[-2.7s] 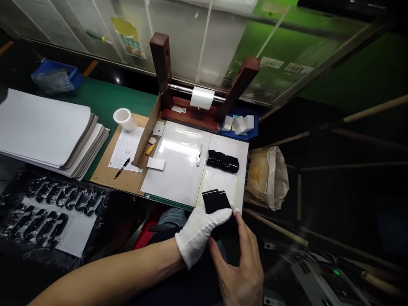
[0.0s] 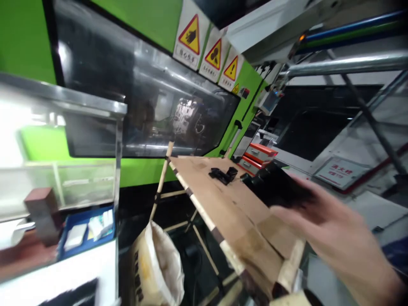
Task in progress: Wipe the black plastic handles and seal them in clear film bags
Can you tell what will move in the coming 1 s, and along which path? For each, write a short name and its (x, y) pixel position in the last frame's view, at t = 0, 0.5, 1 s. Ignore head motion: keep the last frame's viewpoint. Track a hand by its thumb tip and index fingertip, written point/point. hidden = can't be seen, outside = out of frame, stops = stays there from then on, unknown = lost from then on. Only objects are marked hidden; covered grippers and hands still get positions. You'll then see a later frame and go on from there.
stack of black plastic handles: (277, 187) outside hidden

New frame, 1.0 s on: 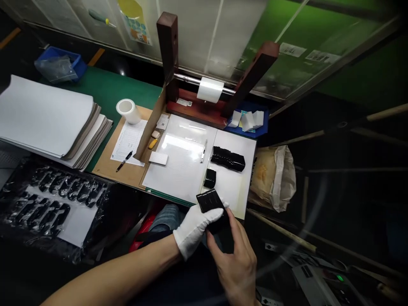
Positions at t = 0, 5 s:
stack of black plastic handles: (212, 209) (219, 179)
left hand: (226, 207)/(225, 200) (239, 171)/(258, 170)
right hand: (211, 228)/(229, 207) (234, 214)/(245, 196)

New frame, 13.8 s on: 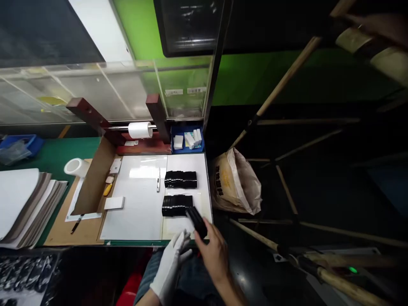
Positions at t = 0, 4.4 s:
bunch of black plastic handles: (197, 222) (127, 251)

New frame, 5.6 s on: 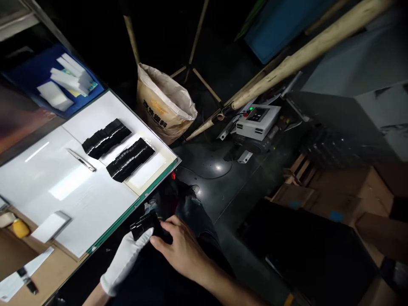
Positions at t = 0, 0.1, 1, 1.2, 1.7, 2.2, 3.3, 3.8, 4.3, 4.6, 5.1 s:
bunch of black plastic handles: (150, 228) (153, 219) (156, 210) (134, 220) (108, 230) (134, 190) hidden hidden (126, 179) stops
left hand: (149, 222)/(148, 214) (152, 216)/(151, 209) (159, 204)/(165, 202) (127, 217)/(137, 214) (61, 243)/(84, 226) (65, 247)/(80, 235) unknown
right hand: (154, 238)/(155, 232) (159, 229)/(159, 223) (158, 235)/(166, 199) (125, 254)/(142, 208) (94, 259)/(87, 226) (114, 205)/(122, 189) unknown

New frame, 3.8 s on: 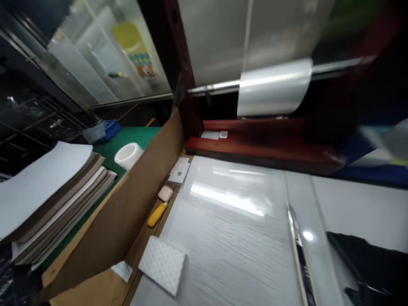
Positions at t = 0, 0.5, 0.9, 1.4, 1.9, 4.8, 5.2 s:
white sponge block: (163, 264) (163, 264) (163, 264) (163, 264) (163, 264) outside outside

